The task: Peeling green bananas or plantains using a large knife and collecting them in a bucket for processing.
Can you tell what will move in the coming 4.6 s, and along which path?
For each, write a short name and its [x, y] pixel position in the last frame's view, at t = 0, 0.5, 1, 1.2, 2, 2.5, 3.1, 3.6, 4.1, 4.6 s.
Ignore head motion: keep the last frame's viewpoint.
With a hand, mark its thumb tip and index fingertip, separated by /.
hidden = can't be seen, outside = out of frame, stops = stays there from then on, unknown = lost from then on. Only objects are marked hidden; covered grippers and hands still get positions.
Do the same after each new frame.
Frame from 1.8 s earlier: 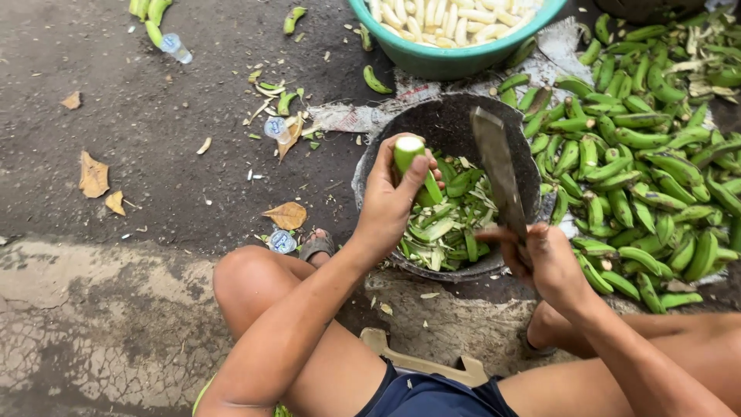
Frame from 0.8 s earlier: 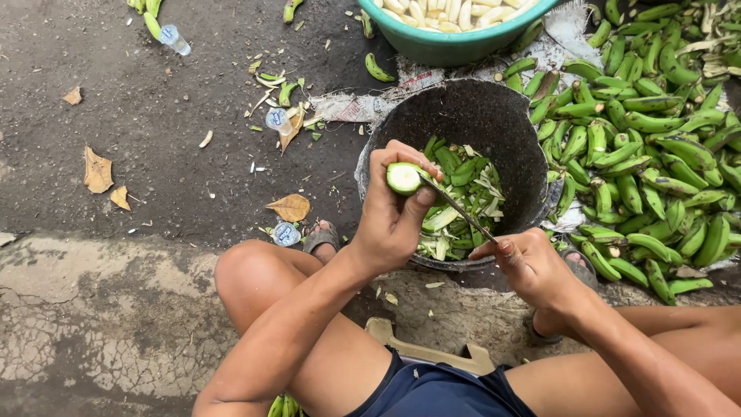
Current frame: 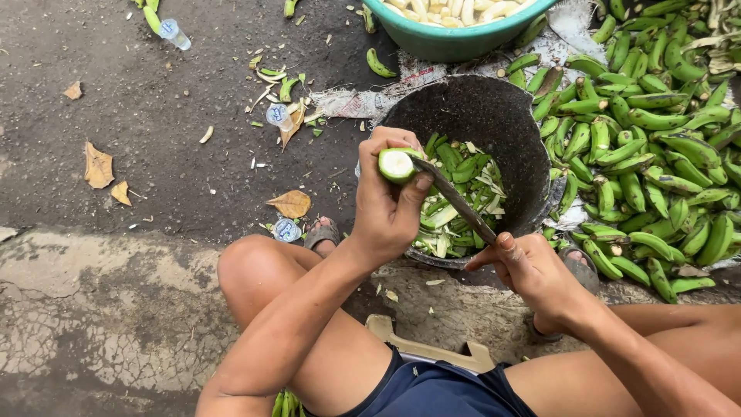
large cleaver knife: [457, 203] [459, 199] [473, 198] [513, 159] [504, 143] [508, 130] [565, 99] [435, 217] [453, 200] [431, 231]
green banana with cut ends: [397, 166] [406, 164] [412, 158] [419, 152] [490, 192] [489, 198] [429, 147] [432, 158] [440, 152] [470, 169]
left hand: [423, 175]/[408, 154] [433, 174]/[420, 153] [447, 180]/[427, 139] [436, 150]/[403, 126] [494, 203]/[488, 171] [494, 211]/[490, 177] [401, 142]/[411, 117] [406, 142]/[418, 142] [413, 145]/[432, 139] [438, 151]/[472, 155]
right hand: [503, 229]/[473, 275] [507, 223]/[478, 263] [525, 219]/[493, 262] [513, 225]/[496, 252] [486, 215]/[491, 223] [487, 212]/[502, 237] [511, 173]/[528, 204] [474, 243]/[510, 242] [495, 225]/[518, 240] [476, 248]/[499, 214]

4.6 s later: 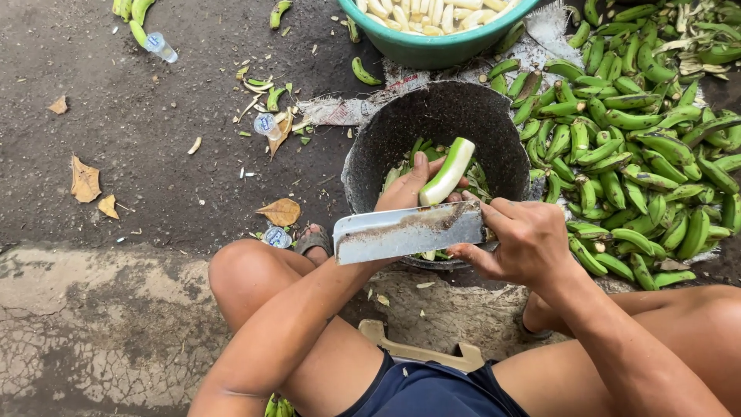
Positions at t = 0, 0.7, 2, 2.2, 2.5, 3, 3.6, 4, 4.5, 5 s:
large cleaver knife: [413, 233] [416, 237] [474, 171] [453, 195] [445, 210] [432, 203] [458, 177] [445, 192] [444, 206] [436, 197]
green banana with cut ends: [449, 171] [443, 180] [398, 171] [384, 158] [385, 172] [377, 181] [377, 160] [394, 158] [385, 163] [386, 164]
left hand: [417, 155]/[451, 158] [425, 168]/[452, 173] [397, 155]/[412, 138] [395, 160]/[406, 134] [407, 179]/[414, 161] [398, 183]/[408, 168] [387, 163]/[395, 113] [375, 147]/[401, 134] [403, 172]/[405, 149] [369, 157]/[402, 158]
right hand: [456, 248]/[478, 215] [458, 252]/[476, 208] [513, 211]/[453, 251] [492, 226]/[450, 265] [482, 237]/[448, 269] [475, 226]/[447, 249] [498, 211]/[463, 248] [486, 222]/[448, 260] [482, 235]/[453, 264] [480, 219]/[471, 250]

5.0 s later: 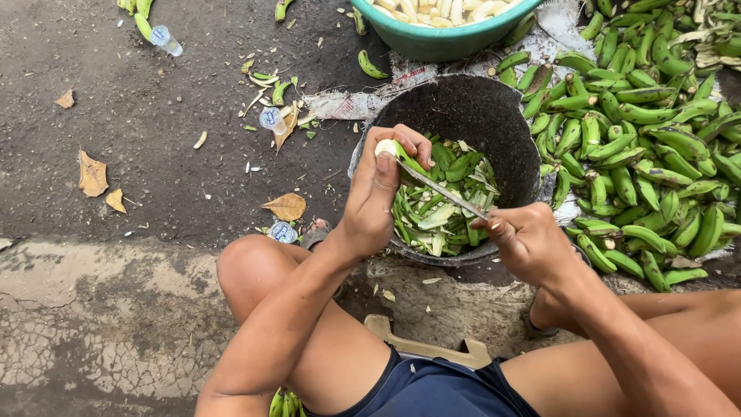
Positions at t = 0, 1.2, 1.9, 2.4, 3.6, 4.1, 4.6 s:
large cleaver knife: [446, 192] [428, 189] [449, 172] [447, 194] [465, 170] [459, 184] [469, 179]
green banana with cut ends: [398, 159] [397, 155] [399, 156] [394, 148] [389, 154] [418, 186] [415, 172]
left hand: [382, 151]/[414, 152] [360, 130]/[394, 138] [408, 150]/[410, 123] [361, 124]/[385, 111] [354, 122]/[387, 118] [393, 143]/[426, 121] [395, 140]/[427, 135]
right hand: [491, 215]/[481, 246] [473, 212]/[493, 249] [499, 192]/[499, 255] [486, 222]/[522, 245] [509, 204]/[496, 237] [496, 216]/[531, 231] [502, 212]/[525, 234]

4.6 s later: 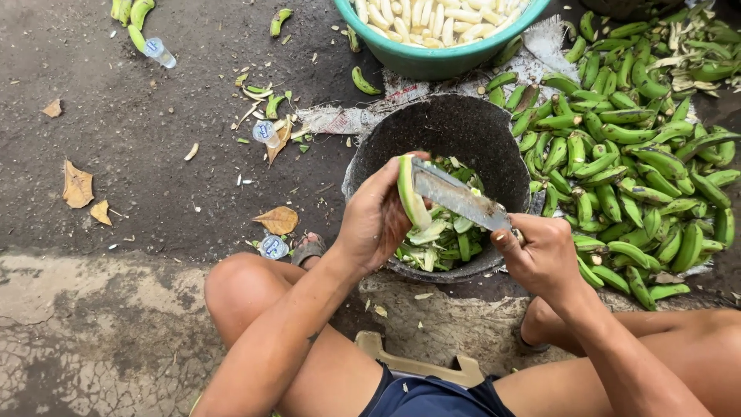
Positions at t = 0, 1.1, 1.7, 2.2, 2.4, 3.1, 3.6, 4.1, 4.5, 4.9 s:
large cleaver knife: [463, 199] [436, 198] [515, 148] [561, 141] [613, 121] [594, 133] [604, 108] [638, 111] [620, 166] [608, 172]
green banana with cut ends: [411, 192] [428, 219] [436, 227] hidden hidden hidden hidden hidden hidden hidden
green banana: hidden hidden hidden hidden hidden [571, 161] [569, 134] [433, 203] [443, 221] [443, 221]
left hand: [392, 162]/[423, 157] [420, 172]/[459, 179] [428, 201]/[441, 223] [424, 249]/[418, 220] [434, 229]/[430, 199] [407, 269]/[407, 232] [416, 230]/[412, 195] [401, 242]/[395, 207] [397, 243]/[394, 207] [403, 245]/[399, 209]
right hand: [496, 232]/[518, 253] [472, 227]/[510, 247] [547, 182]/[486, 231] [526, 194]/[510, 199] [569, 170]/[569, 172] [554, 157]/[580, 174] [557, 141]/[580, 152] [590, 161]/[627, 184] [597, 202]/[658, 181] [594, 207]/[645, 193]

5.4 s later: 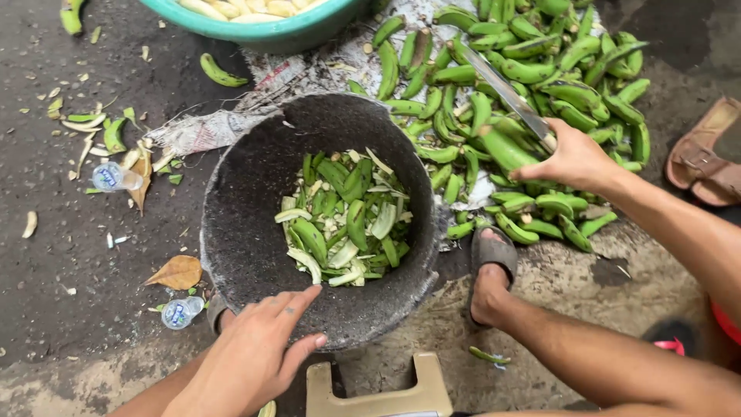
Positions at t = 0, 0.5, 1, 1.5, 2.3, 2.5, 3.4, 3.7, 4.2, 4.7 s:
large cleaver knife: [507, 96] [567, 111] [519, 167] [519, 164] [545, 129] [548, 54] [309, 313] [274, 378] [307, 270] [321, 333]
thick green banana: [507, 148] [297, 221] [297, 221] [297, 221] [298, 209] [295, 239] [289, 347] [315, 338] [253, 401] [299, 372]
bunch of green bananas: hidden hidden [541, 217] [519, 216] [518, 196] [524, 171] hidden hidden hidden hidden
left hand: [321, 336]/[319, 287] [430, 388]/[434, 365] [427, 392]/[424, 365] [412, 413]/[406, 372] [297, 251]/[297, 228] [295, 260]/[271, 230] [313, 376]/[288, 346] [329, 376]/[322, 354] outside/[254, 373] [335, 399]/[324, 378]
right hand: [510, 177]/[539, 122] [562, 185]/[573, 194] [518, 215]/[533, 219] [507, 215]/[528, 208] [531, 202]/[538, 195] [545, 188]/[540, 158] [380, 391]/[385, 374] [339, 413]/[394, 396] [364, 306]/[381, 346] [380, 372]/[419, 382]

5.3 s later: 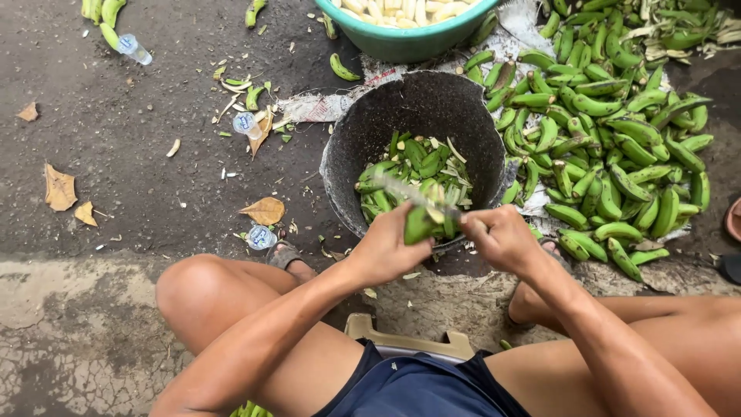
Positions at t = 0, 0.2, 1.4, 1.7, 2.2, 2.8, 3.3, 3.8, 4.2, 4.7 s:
large cleaver knife: [419, 197] [436, 167] [415, 195] [418, 193] [421, 187] [478, 118] [434, 162] [425, 207] [418, 196] [427, 195]
thick green banana: [420, 220] [391, 195] [357, 174] [364, 174] [363, 168] [445, 194] [374, 175] [353, 172] [356, 173] [364, 176]
left hand: [435, 246]/[431, 228] [402, 207]/[410, 194] [346, 165]/[364, 151] [346, 160]/[367, 146] [338, 165]/[357, 144] [458, 259]/[456, 206] [377, 170]/[375, 151] [365, 177]/[360, 152] [360, 171]/[366, 154] [354, 162]/[368, 150]
right hand: [463, 224]/[479, 246] [474, 201]/[465, 252] [457, 223]/[454, 269] [461, 215]/[462, 253] [456, 215]/[441, 276] [458, 200]/[451, 216] [459, 222]/[433, 247] [456, 234]/[441, 275] [457, 223]/[452, 259] [463, 213]/[464, 249]

